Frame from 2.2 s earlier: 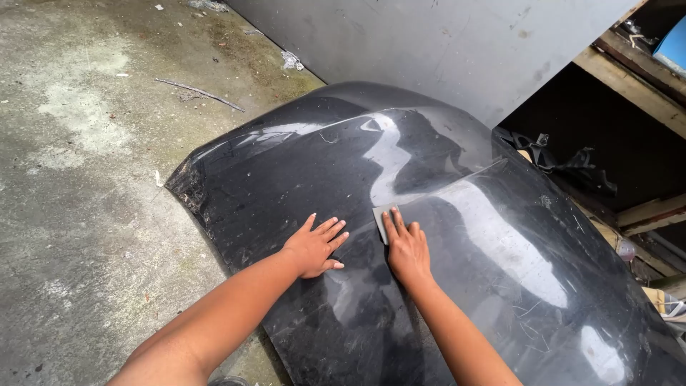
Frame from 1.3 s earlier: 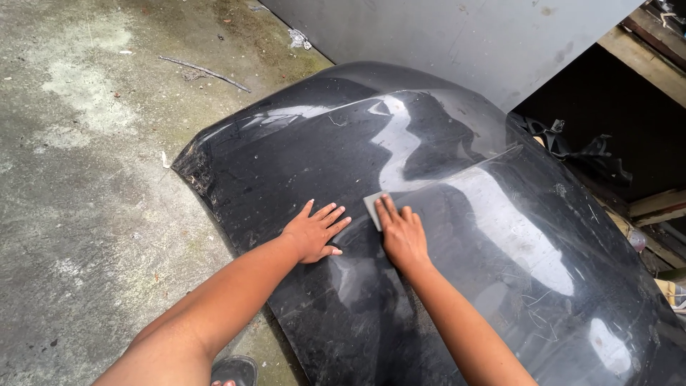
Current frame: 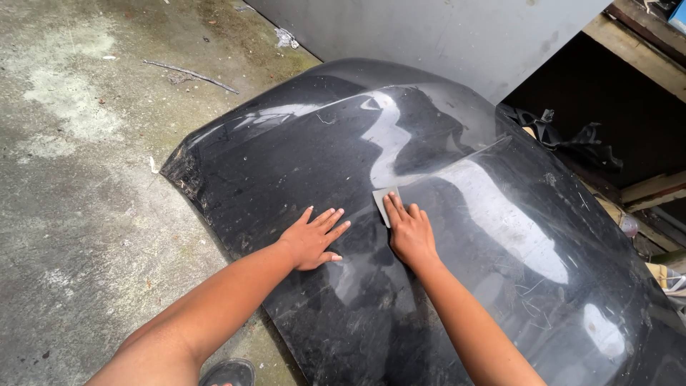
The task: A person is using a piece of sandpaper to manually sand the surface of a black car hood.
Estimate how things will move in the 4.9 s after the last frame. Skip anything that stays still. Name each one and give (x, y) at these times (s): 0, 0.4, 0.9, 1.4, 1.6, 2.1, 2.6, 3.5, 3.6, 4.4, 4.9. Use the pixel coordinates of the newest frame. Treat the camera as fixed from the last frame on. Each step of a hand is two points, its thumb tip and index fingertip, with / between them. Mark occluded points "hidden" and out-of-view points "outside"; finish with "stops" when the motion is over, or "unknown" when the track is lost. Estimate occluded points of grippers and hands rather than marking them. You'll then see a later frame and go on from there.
gray sandpaper piece: (386, 204) (397, 200) (387, 205) (370, 206) (359, 219) (381, 204) (384, 205) (384, 196) (375, 203) (360, 210) (396, 191)
left hand: (341, 256)/(347, 224) (337, 254)/(342, 220) (337, 254)/(344, 222) (339, 248)/(345, 214) (337, 246)/(342, 212) (339, 248)/(347, 215) (352, 248)/(358, 214) (341, 233)/(346, 199) (336, 233)/(341, 200) (336, 238)/(348, 210) (341, 242)/(351, 215)
right hand: (399, 223)/(387, 198) (410, 217)/(401, 192) (400, 226)/(391, 201) (384, 222)/(373, 201) (375, 235)/(359, 215) (395, 222)/(386, 197) (402, 221)/(388, 200) (399, 215)/(389, 193) (390, 220)/(380, 199) (377, 226)/(363, 207) (411, 209)/(400, 188)

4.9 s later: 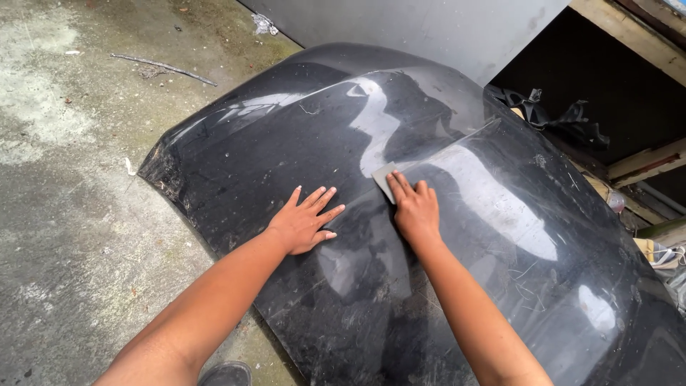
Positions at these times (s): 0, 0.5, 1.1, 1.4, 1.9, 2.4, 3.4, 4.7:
gray sandpaper piece: (387, 180) (422, 162) (430, 157) (423, 161) (414, 165) (412, 163) (401, 166) (372, 193)
left hand: (334, 235)/(342, 207) (364, 228)/(365, 198) (363, 232)/(365, 200) (366, 231)/(366, 200) (367, 231)/(366, 200) (363, 232)/(364, 201) (362, 228)/(367, 191) (348, 213)/(351, 180)
right hand: (404, 197)/(391, 176) (437, 185)/(428, 160) (437, 185)/(435, 160) (430, 186)/(428, 161) (423, 189)/(419, 165) (423, 189)/(418, 162) (417, 189)/(409, 165) (384, 189)/(381, 182)

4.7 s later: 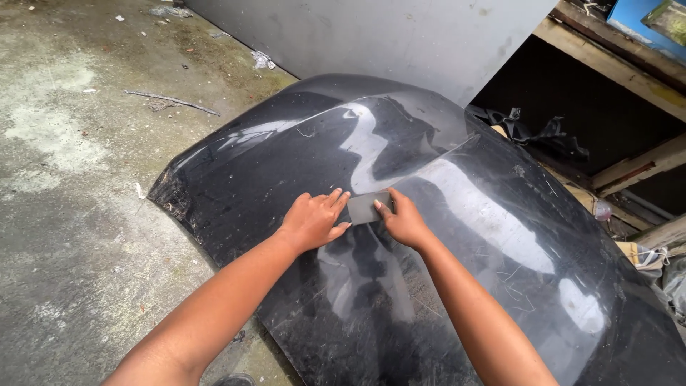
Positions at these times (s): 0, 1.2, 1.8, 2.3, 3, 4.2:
gray sandpaper piece: (368, 207) (370, 197) (382, 200) (391, 193) (408, 186) (417, 176)
left hand: (346, 226)/(347, 196) (369, 222)/(359, 196) (360, 249)/(359, 212) (350, 249)/(351, 212) (353, 244)/(357, 209) (374, 247)/(376, 208)
right hand: (378, 203)/(375, 197) (376, 196)/(376, 205) (377, 211)/(384, 197) (383, 203)/(387, 192) (404, 196)/(408, 183) (410, 183)/(416, 174)

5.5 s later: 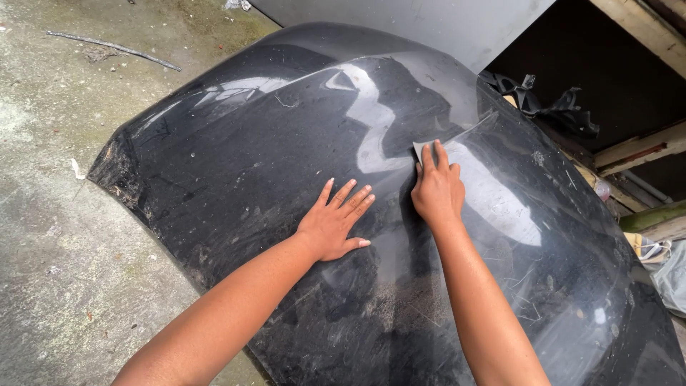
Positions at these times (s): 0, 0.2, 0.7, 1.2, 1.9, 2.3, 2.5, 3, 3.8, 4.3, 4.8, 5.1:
gray sandpaper piece: (426, 153) (426, 149) (424, 151) (393, 179) (439, 143) (410, 168) (416, 163) (428, 160) (435, 152) (393, 185) (385, 202) (402, 242)
right hand: (419, 167)/(427, 148) (418, 154)/(426, 142) (418, 159)/(425, 145) (389, 193)/(397, 171) (432, 155)/(441, 140) (410, 180)/(414, 160) (412, 175)/(417, 156) (425, 174)/(430, 156) (429, 166)/(436, 151) (396, 202)/(399, 176) (391, 222)/(388, 200) (403, 246)/(406, 245)

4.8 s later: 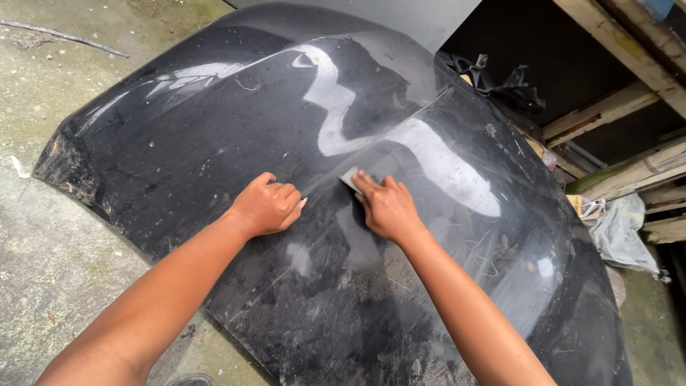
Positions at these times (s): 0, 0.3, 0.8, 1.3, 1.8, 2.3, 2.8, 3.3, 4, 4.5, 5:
gray sandpaper piece: (353, 179) (370, 214) (376, 242) (391, 225) (362, 247) (368, 233) (369, 213) (357, 213) (370, 203) (362, 203) (356, 209)
left hand: (301, 206)/(291, 202) (324, 204)/(323, 181) (375, 272)/(366, 223) (380, 275)/(378, 231) (332, 265)/(334, 224) (328, 271)/(342, 233) (330, 267)/(344, 232) (326, 262)/(338, 225) (332, 263)/(346, 226) stops
right hand: (359, 198)/(355, 177) (371, 218)/(374, 217) (374, 242)/(382, 239) (388, 235)/(401, 236) (367, 264)/(369, 248) (370, 246)/(365, 230) (375, 226)/(374, 213) (362, 227)/(360, 214) (370, 216)/(371, 201) (370, 217)/(367, 203) (359, 224)/(358, 210)

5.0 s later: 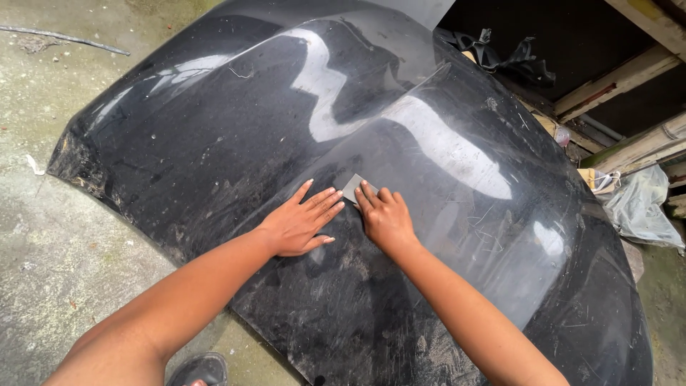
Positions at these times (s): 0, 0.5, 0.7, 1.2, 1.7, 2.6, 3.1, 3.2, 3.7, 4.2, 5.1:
gray sandpaper piece: (355, 190) (356, 189) (361, 181) (370, 178) (382, 168) (379, 160) (392, 151) (401, 145) (391, 144) (387, 144) (406, 121)
left hand: (331, 240)/(343, 204) (332, 240)/(344, 204) (331, 241)/(343, 204) (334, 240)/(345, 204) (341, 238)/(350, 201) (341, 231)/(347, 191) (340, 232)/(347, 192) (339, 232)/(346, 192) (344, 225)/(349, 186) (352, 210)/(351, 172) (363, 211)/(357, 173)
right hand: (358, 204)/(357, 191) (358, 202)/(360, 189) (366, 194)/(366, 182) (377, 189)/(376, 178) (386, 180)/(386, 170) (384, 173)/(385, 163) (392, 165)/(396, 154) (405, 158)/(407, 148) (397, 156)/(396, 147) (390, 157)/(392, 147) (407, 135)/(411, 125)

